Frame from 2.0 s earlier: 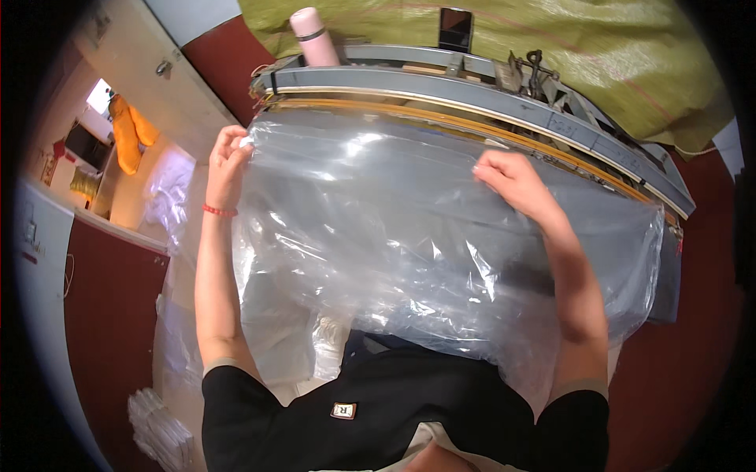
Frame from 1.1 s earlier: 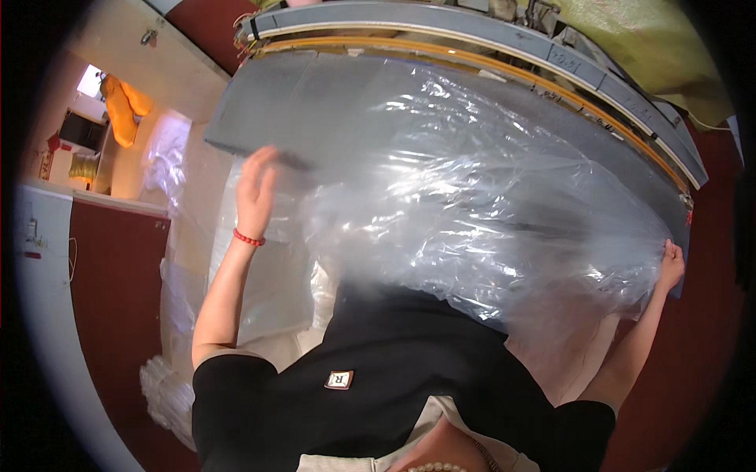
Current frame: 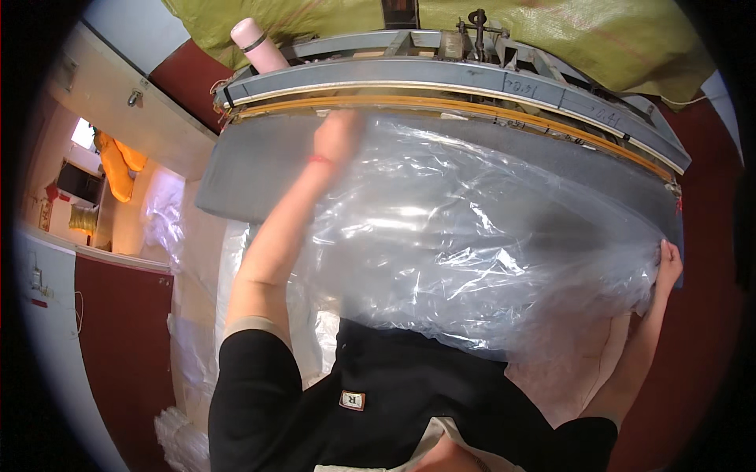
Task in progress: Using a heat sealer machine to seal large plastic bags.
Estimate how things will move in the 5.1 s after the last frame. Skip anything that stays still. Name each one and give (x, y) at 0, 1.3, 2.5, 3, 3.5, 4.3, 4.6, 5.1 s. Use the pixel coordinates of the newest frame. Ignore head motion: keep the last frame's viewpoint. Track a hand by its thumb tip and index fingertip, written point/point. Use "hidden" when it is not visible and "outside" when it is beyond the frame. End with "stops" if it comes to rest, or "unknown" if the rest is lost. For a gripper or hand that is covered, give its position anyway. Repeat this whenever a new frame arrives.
large clear plastic bag: (472, 236) (461, 216) (412, 287) (344, 235) (422, 230) (482, 258) (511, 271) (519, 281)
left hand: (361, 125)/(356, 122) (290, 100)/(291, 105) (353, 259)/(359, 245) (139, 185)/(132, 192) (243, 148)/(225, 138) (559, 373)/(579, 346) (561, 321)/(562, 309) (453, 371)/(493, 306)
right hand: (665, 242)/(664, 246) (646, 157)/(645, 160) (418, 95)/(413, 106) (645, 146)/(640, 145) (683, 282)/(680, 279) (666, 224)/(665, 230) (669, 223)/(668, 231) (668, 219)/(666, 224)

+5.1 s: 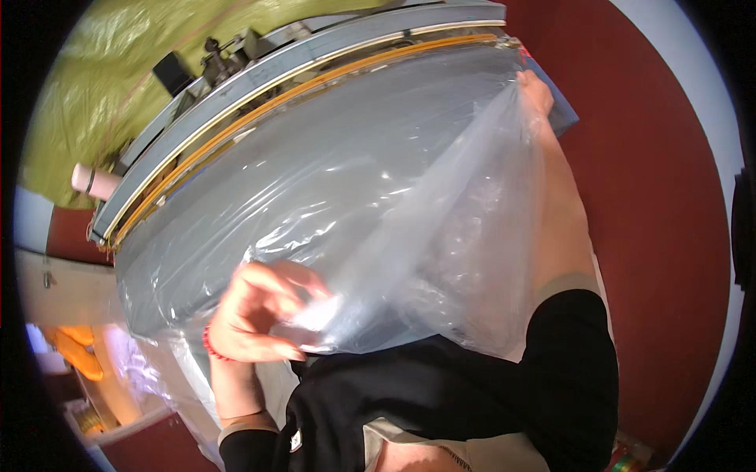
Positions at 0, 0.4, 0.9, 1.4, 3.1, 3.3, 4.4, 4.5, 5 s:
large clear plastic bag: (372, 230) (344, 261) (289, 250) (306, 246) (318, 224) (309, 220) (349, 233) (348, 233) (340, 234)
left hand: (300, 355)/(286, 280) (231, 370)/(227, 353) (94, 317)/(84, 304) (173, 262)/(168, 259) (133, 225)/(134, 225) (117, 257)/(114, 258) (156, 293)/(161, 276) (178, 304)/(181, 297) (167, 262)/(169, 267)
right hand: (523, 74)/(526, 79) (524, 73)/(529, 79) (532, 74)/(537, 81) (538, 75)/(539, 81) (478, 30)/(483, 33) (278, 66)/(282, 53) (525, 86)/(531, 91) stops

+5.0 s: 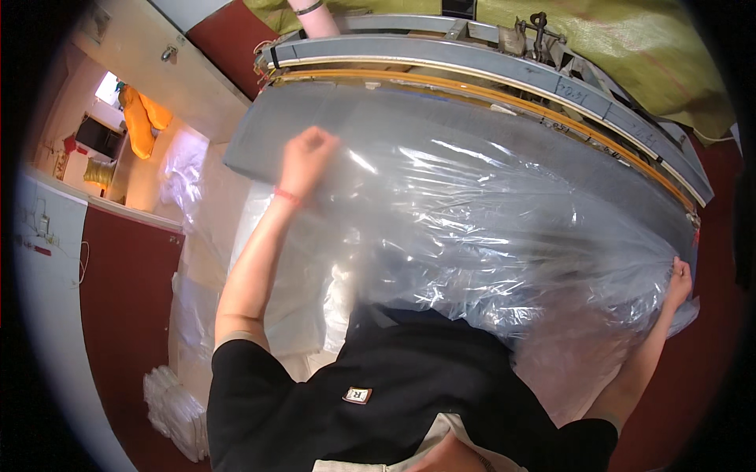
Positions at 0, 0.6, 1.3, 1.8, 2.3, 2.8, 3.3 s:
large clear plastic bag: (478, 242) (486, 229) (482, 221) (480, 221) (540, 275) (581, 344) (571, 351)
left hand: (336, 141)/(332, 147) (359, 107)/(352, 109) (320, 74)/(318, 77) (315, 82)/(312, 80) (463, 277)/(467, 266) (466, 275)/(480, 260) (271, 211)/(266, 201)
right hand: (678, 259)/(677, 264) (682, 255)/(680, 258) (672, 189)/(671, 193) (710, 292)/(713, 290) (618, 401)/(619, 402) (612, 437)/(614, 437) (644, 379)/(648, 377)

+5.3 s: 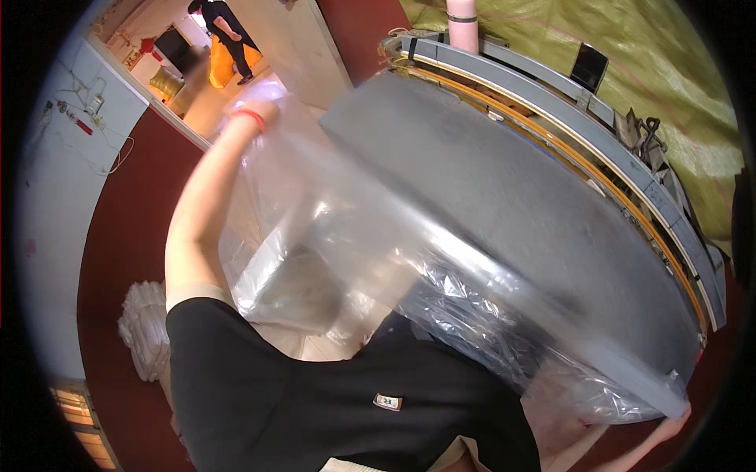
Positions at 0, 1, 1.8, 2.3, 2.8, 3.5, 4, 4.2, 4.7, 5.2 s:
large clear plastic bag: (425, 265) (549, 251) (555, 264) (496, 246) (442, 231) (376, 251) (436, 250) (509, 281) (580, 306) (585, 323)
left hand: (269, 114)/(266, 114) (422, 113)/(410, 97) (358, 94)/(355, 82) (319, 81)/(314, 71) (238, 302)/(231, 303) (251, 219)/(251, 206) (343, 46)/(347, 39) (366, 54)/(368, 53) (491, 145)/(481, 149) (476, 150)/(469, 152)

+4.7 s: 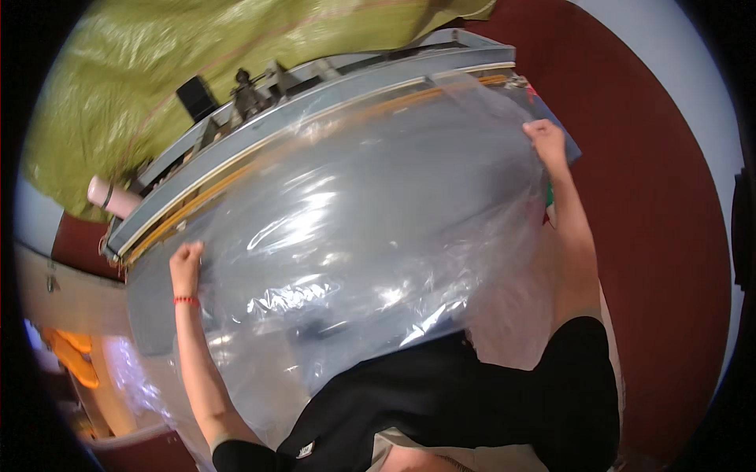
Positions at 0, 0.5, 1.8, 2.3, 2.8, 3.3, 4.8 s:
large clear plastic bag: (360, 242) (379, 244) (241, 306) (275, 298) (280, 290) (293, 287) (307, 249)
left hand: (197, 247)/(198, 257) (197, 261)/(195, 268) (82, 328)/(76, 323) (167, 302)/(154, 288) (159, 276)/(156, 278) (169, 269)/(163, 268) (144, 261)/(145, 261)
right hand: (526, 123)/(532, 125) (545, 186)/(550, 182) (513, 103)/(520, 105) (521, 106)/(529, 109) (531, 104)/(534, 104) (578, 127)/(576, 125) (505, 81)/(505, 83)

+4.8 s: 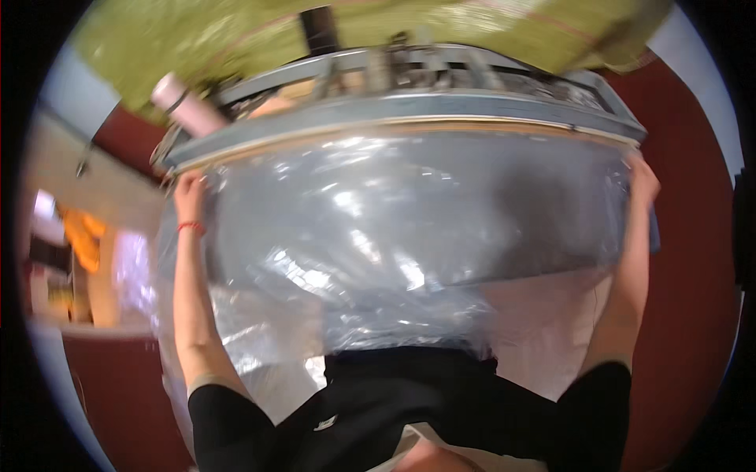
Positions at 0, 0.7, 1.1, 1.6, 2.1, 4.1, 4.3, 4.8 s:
large clear plastic bag: (408, 242) (302, 324) (386, 313) (397, 295) (448, 266) (385, 279) (387, 280) (412, 287)
left hand: (201, 178)/(201, 178) (178, 289)/(177, 284) (257, 330)/(256, 324) (161, 212)/(153, 204) (154, 208)/(148, 211) (265, 237)/(262, 214) (260, 213)/(250, 197) (257, 218)/(255, 212)
right hand: (634, 156)/(632, 156) (276, 228)/(287, 224) (654, 204)/(652, 203) (663, 201)/(662, 205) (643, 194)/(642, 205) (647, 197)/(645, 199) (660, 201)/(655, 204) (694, 215)/(690, 213)

